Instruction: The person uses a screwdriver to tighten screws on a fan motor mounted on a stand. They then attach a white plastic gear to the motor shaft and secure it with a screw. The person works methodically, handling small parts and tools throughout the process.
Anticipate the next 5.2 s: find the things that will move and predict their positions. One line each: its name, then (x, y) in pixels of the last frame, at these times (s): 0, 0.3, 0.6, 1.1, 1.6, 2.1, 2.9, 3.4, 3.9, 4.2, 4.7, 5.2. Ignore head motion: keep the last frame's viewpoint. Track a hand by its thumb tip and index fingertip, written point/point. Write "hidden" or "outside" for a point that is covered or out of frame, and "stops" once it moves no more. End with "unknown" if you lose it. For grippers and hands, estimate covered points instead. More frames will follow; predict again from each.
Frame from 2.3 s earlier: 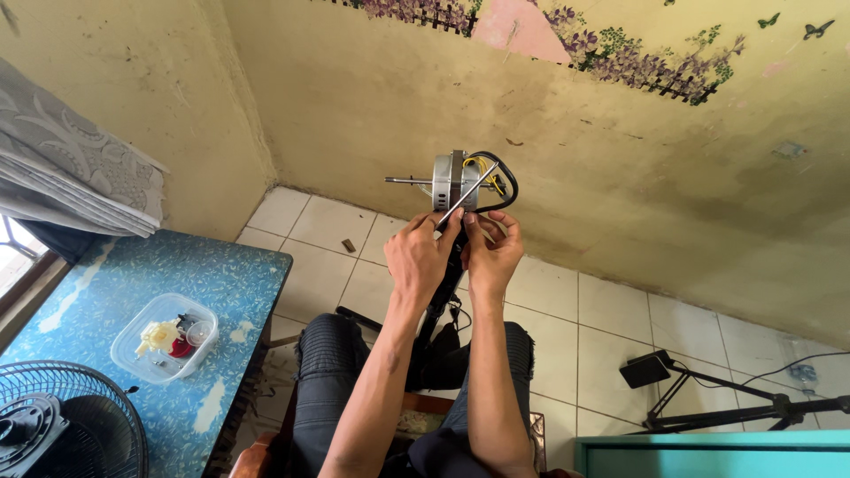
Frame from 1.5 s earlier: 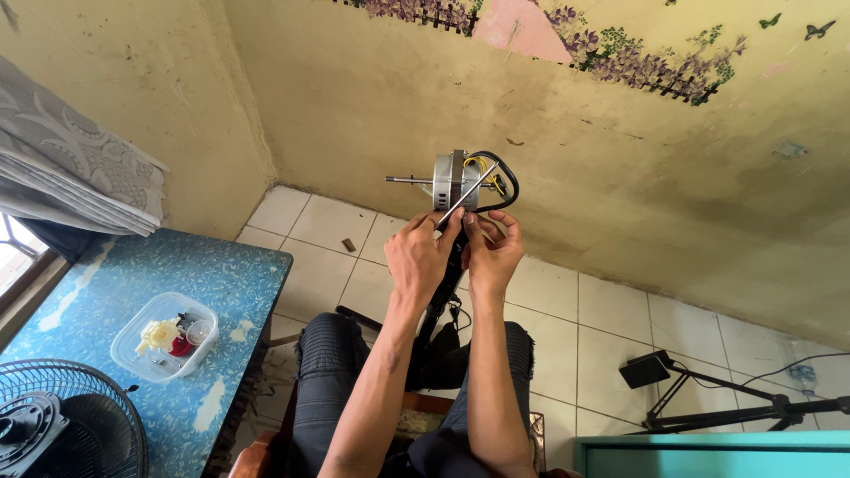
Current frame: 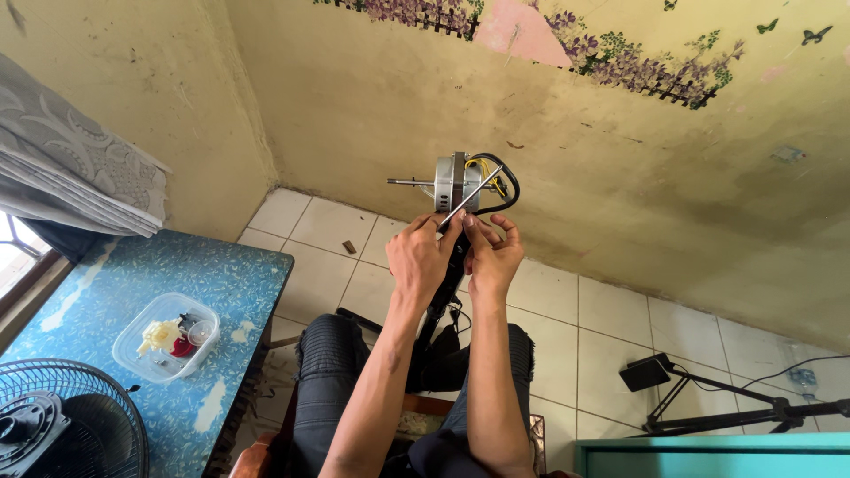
red-handled screwdriver: (446, 219) (447, 219) (447, 219) (448, 220) (447, 220) (447, 220) (447, 220) (447, 219) (446, 218) (445, 221) (426, 236) (382, 246)
left hand: (459, 219)/(447, 219) (459, 219)/(447, 219) (460, 219)/(448, 219) (460, 218)/(447, 220) (459, 217)/(447, 219) (460, 218)/(448, 219) (459, 217)/(448, 219) (461, 218)/(447, 220) (462, 215)/(448, 219) (463, 218)/(450, 220) (433, 232)/(419, 238) (385, 249)/(392, 237)
right hand: (472, 219)/(491, 218) (471, 219)/(490, 218) (473, 217)/(491, 216) (472, 220)/(492, 216) (475, 222)/(490, 216) (478, 222)/(492, 217) (483, 233)/(493, 216) (481, 234)/(489, 214) (468, 236)/(490, 207) (455, 232)/(487, 197) (454, 222)/(482, 200) (454, 217)/(483, 194)

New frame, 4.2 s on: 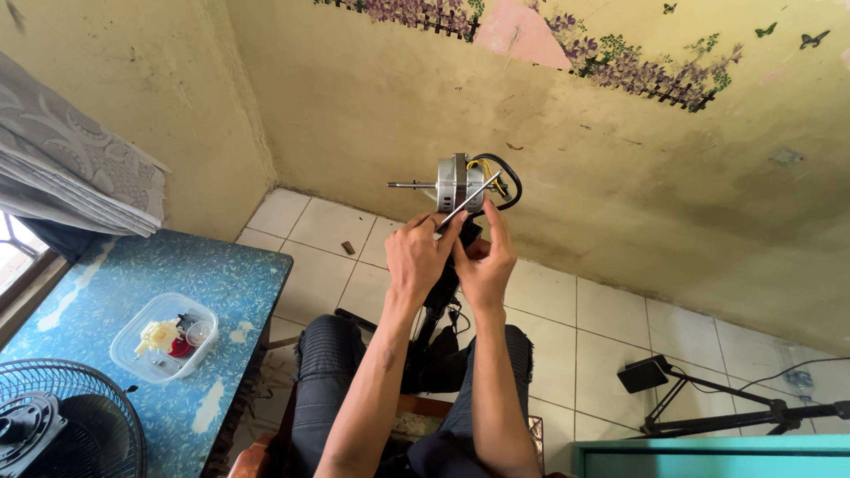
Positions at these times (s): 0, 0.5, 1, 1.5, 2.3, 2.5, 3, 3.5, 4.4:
red-handled screwdriver: (445, 222) (426, 236) (382, 246) (375, 238) (374, 236) (376, 234) (373, 233) (370, 229) (369, 226)
left hand: (463, 219)/(449, 221) (432, 233)/(418, 238) (384, 250)/(392, 238) (371, 248)/(383, 231) (367, 245)/(380, 229) (370, 243)/(382, 225) (372, 241)/(380, 225) (375, 231)/(374, 223) (374, 228)/(369, 216)
right hand: (455, 233)/(487, 198) (454, 222)/(482, 201) (454, 218)/(483, 195) (453, 219)/(482, 196) (456, 221)/(483, 198) (456, 219)/(482, 197) (456, 219)/(483, 199) (455, 221)/(482, 200) (445, 224)/(469, 216)

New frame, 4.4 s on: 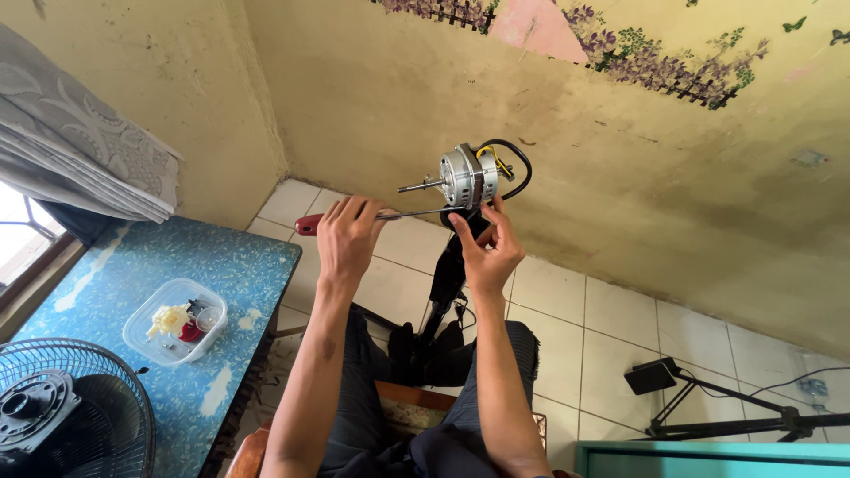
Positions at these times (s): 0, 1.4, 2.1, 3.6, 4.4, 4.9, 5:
red-handled screwdriver: (380, 216) (382, 224) (422, 268) (520, 250) (514, 241) (514, 236) (516, 231)
silver fan motor: (467, 177) (468, 177) (462, 171) (462, 174) (433, 167) stops
left hand: (385, 218)/(381, 206) (399, 225)/(395, 220) (444, 251)/(435, 250) (487, 167)/(489, 154) (461, 172)/(457, 167) stops
right hand: (456, 217)/(481, 209) (458, 213)/(479, 208) (458, 210)/(485, 184) (527, 272)/(531, 253) (518, 252)/(529, 245) (517, 245)/(527, 257) (521, 240)/(530, 249)

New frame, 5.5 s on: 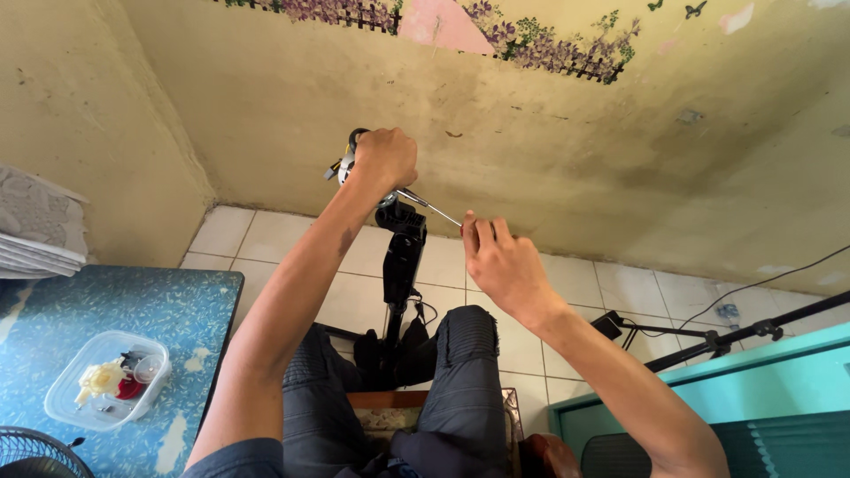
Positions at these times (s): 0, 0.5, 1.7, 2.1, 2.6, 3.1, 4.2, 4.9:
red-handled screwdriver: (458, 224) (455, 223) (454, 224) (459, 217) (460, 217) (455, 217) (343, 265) (180, 328)
left hand: (398, 171)/(396, 170) (398, 174)/(395, 170) (394, 172)/(392, 170) (395, 175)/(391, 171) (391, 169)/(391, 171) (396, 176)/(393, 173) (239, 221)/(240, 198) (80, 412)/(73, 396)
right hand: (488, 244)/(475, 215) (465, 242)/(480, 223) (460, 235)/(469, 235) (467, 227)/(474, 232) (467, 229)/(478, 220) (461, 222)/(460, 224) (350, 285)/(354, 271) (184, 349)/(187, 339)

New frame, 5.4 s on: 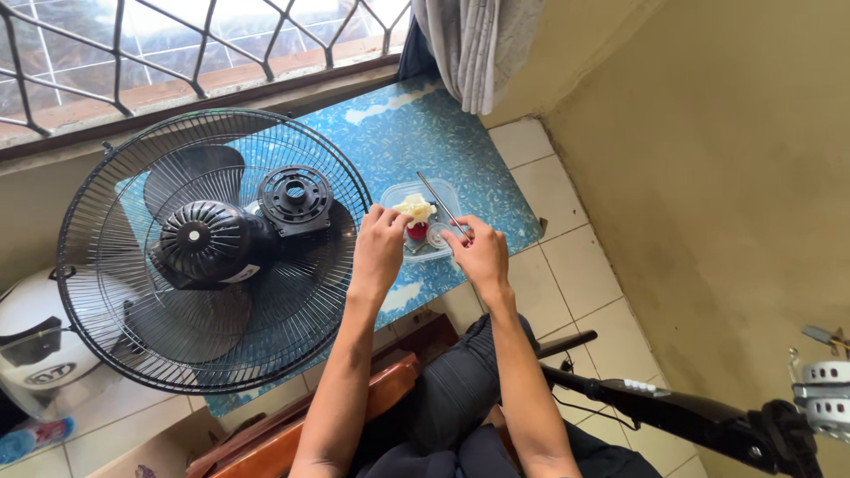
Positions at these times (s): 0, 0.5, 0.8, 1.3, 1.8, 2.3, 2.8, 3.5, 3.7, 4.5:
red-handled screwdriver: (458, 227) (451, 243) (448, 241) (449, 233) (450, 233) (452, 236) (454, 235) (505, 251) (558, 273) (722, 398)
clear plastic parts container: (420, 222) (420, 222) (420, 222) (425, 220) (421, 228) (421, 234) stops
small silver screw: hidden hidden hidden hidden hidden hidden hidden (485, 237) (521, 247) (694, 356)
left hand: (403, 236)/(410, 219) (400, 241)/(408, 241) (402, 246)/(405, 252) (415, 233)/(415, 244) (415, 246)/(415, 256) (413, 252)/(416, 259) (415, 257)/(418, 262) (475, 248)/(480, 235) (517, 253)/(524, 237) (691, 359)/(699, 349)
right hand: (444, 233)/(454, 222) (442, 248)/(452, 235) (440, 249)/(451, 237) (441, 241)/(451, 229) (441, 238)/(452, 229) (446, 238)/(452, 233) (448, 238)/(453, 234) (491, 238)/(481, 238) (539, 262)/(530, 250) (698, 371)/(694, 359)

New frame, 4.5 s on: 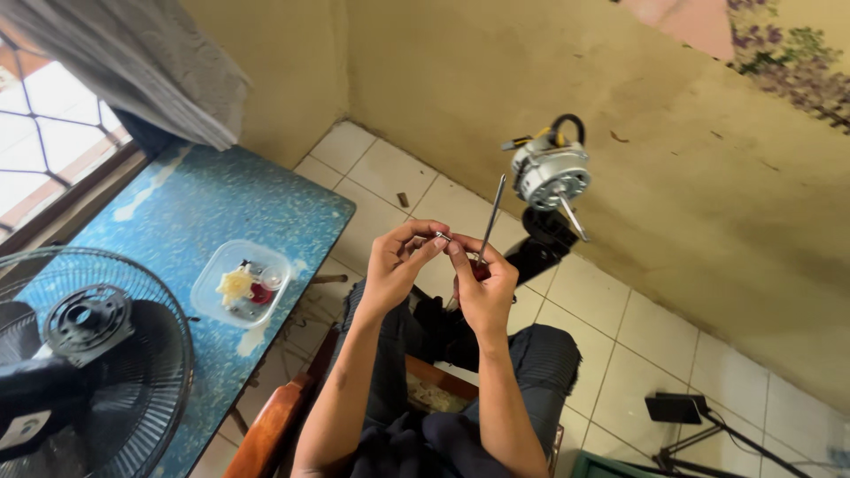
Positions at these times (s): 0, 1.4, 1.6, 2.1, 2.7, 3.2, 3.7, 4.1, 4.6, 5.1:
red-handled screwdriver: (482, 251) (507, 257) (510, 254) (507, 253) (510, 254) (511, 254) (506, 255) (522, 258) (547, 245) (554, 239)
silver fan motor: (551, 170) (551, 170) (551, 170) (551, 170) (551, 170) (551, 170) (551, 170) (551, 170) (527, 172) (522, 180)
small silver screw: (444, 236) (467, 246) (467, 248) (466, 248) (467, 246) (466, 245) (464, 245) (478, 243) (510, 224) (526, 220)
left hand: (440, 241)/(444, 229) (456, 249)/(462, 237) (455, 249)/(461, 238) (455, 251)/(462, 240) (456, 250)/(461, 239) (458, 247)/(461, 237) (456, 248)/(458, 238) (458, 240)/(459, 230) (478, 194)/(485, 187) (488, 215)/(493, 207)
right hand: (452, 246)/(450, 238) (477, 257)/(480, 238) (473, 253)/(472, 244) (477, 253)/(470, 252) (479, 257)/(474, 248) (480, 246)/(472, 251) (476, 254)/(471, 251) (487, 249)/(485, 248) (516, 230)/(523, 225) (535, 222)/(535, 218)

